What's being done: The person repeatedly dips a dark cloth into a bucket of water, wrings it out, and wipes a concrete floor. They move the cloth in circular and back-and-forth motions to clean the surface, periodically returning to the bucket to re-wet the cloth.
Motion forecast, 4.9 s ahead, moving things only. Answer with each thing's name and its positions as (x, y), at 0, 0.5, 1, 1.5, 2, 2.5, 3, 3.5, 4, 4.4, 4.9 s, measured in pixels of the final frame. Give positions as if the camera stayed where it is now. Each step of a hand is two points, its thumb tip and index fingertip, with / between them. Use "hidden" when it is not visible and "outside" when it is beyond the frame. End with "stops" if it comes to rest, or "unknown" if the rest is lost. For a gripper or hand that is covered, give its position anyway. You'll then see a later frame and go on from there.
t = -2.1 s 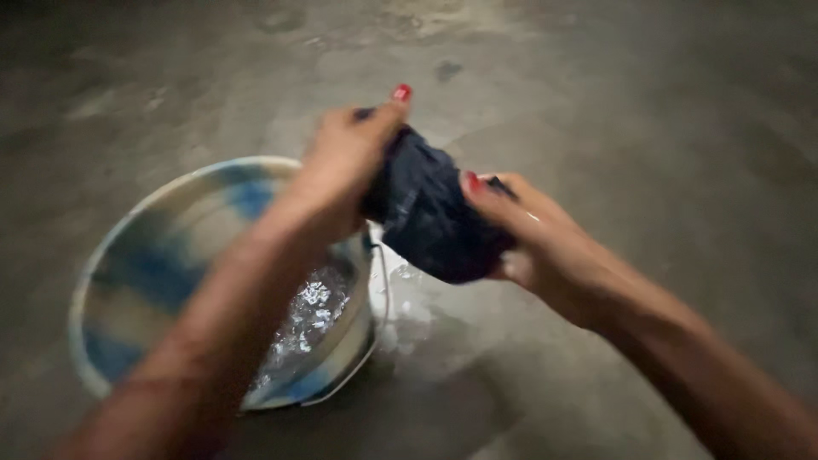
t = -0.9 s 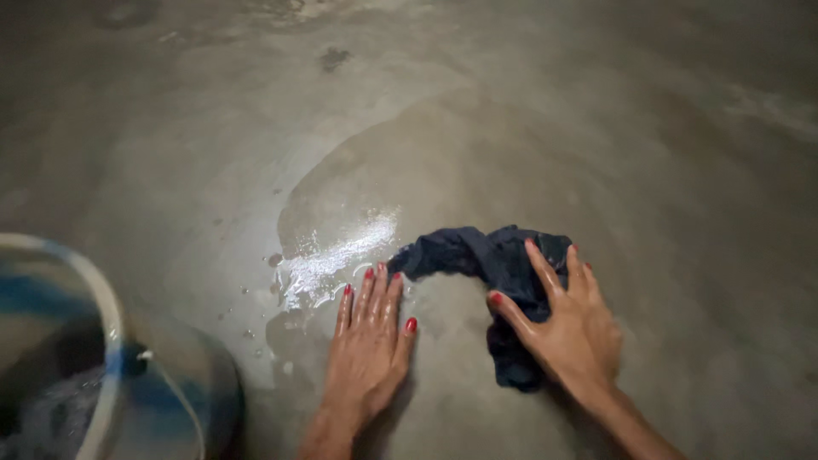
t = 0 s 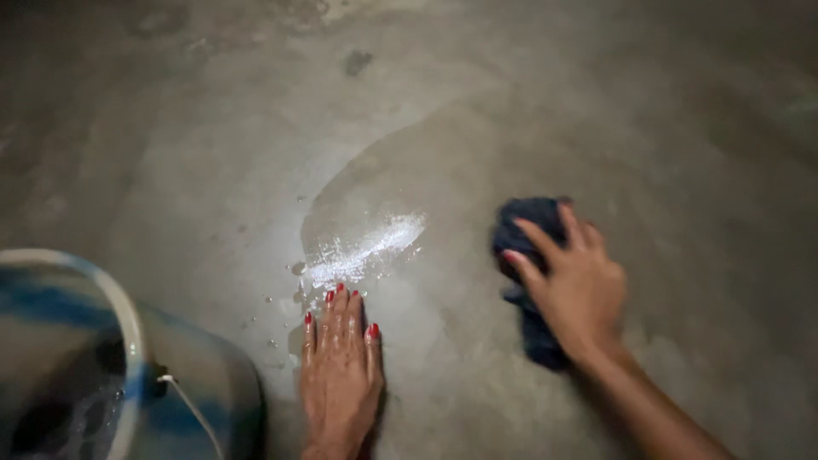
dark cloth: (534, 268) (488, 269) (374, 389) (510, 259) (346, 193) (328, 354) (276, 222) (366, 391) (639, 269) (705, 407) (626, 270)
left hand: (372, 331)/(352, 293) (344, 334)/(322, 296) (279, 326)/(270, 291) (295, 318)/(269, 289) (293, 322)/(259, 298) (283, 336)/(228, 307) (293, 323)/(230, 301) (305, 320)/(259, 283) (438, 314)/(411, 277) (457, 327)/(425, 287) (463, 333)/(445, 298)
right hand: (511, 259)/(524, 226) (465, 265)/(484, 235) (379, 429)/(354, 392) (478, 244)/(500, 207) (323, 199)/(326, 170) (348, 387)/(318, 362) (260, 238)/(256, 208) (378, 442)/(358, 401) (618, 264)/(633, 231) (671, 422)/(696, 382) (604, 266)/(620, 231)

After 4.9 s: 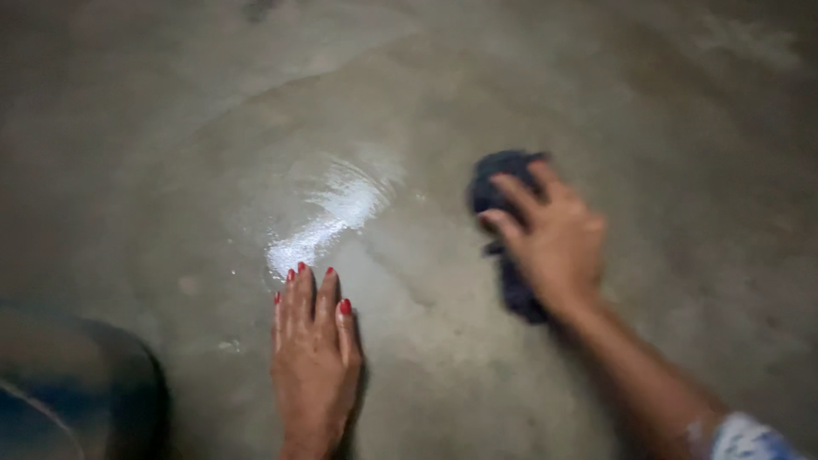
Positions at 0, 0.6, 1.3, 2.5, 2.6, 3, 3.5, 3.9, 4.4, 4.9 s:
dark cloth: (509, 224) (582, 411) outside (703, 271) (624, 241) (458, 371) (453, 201) (296, 388) (394, 222) (219, 436)
left hand: (343, 307)/(326, 271) (496, 334)/(463, 281) (575, 341)/(542, 281) (437, 335)/(431, 288) (434, 333)/(422, 286) (339, 334)/(316, 292) (288, 347)/(251, 311) (205, 376)/(176, 346) (227, 369)/(194, 336) (128, 409)/(110, 370)
right hand: (487, 222)/(503, 183) (547, 441)/(567, 382) outside (677, 252)/(714, 219) (602, 230)/(631, 196) (456, 418)/(447, 363) (432, 198)/(445, 161) (306, 436)/(279, 394) (378, 222)/(379, 187) outside/(204, 451)

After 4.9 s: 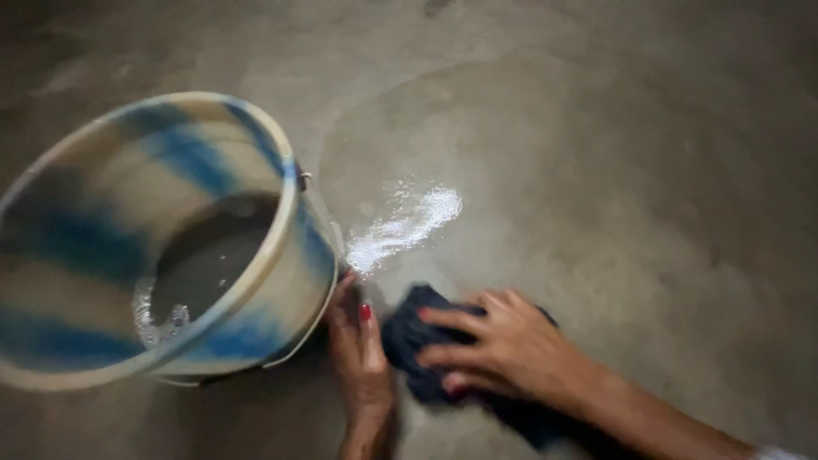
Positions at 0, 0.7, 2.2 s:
dark cloth: (441, 351) (326, 230) outside
blue and cream striped bucket: (173, 243) (173, 243) outside
left hand: (368, 312)/(353, 279) (70, 150)/(101, 143) outside
right hand: (450, 389)/(429, 361) (318, 139)/(309, 187) outside

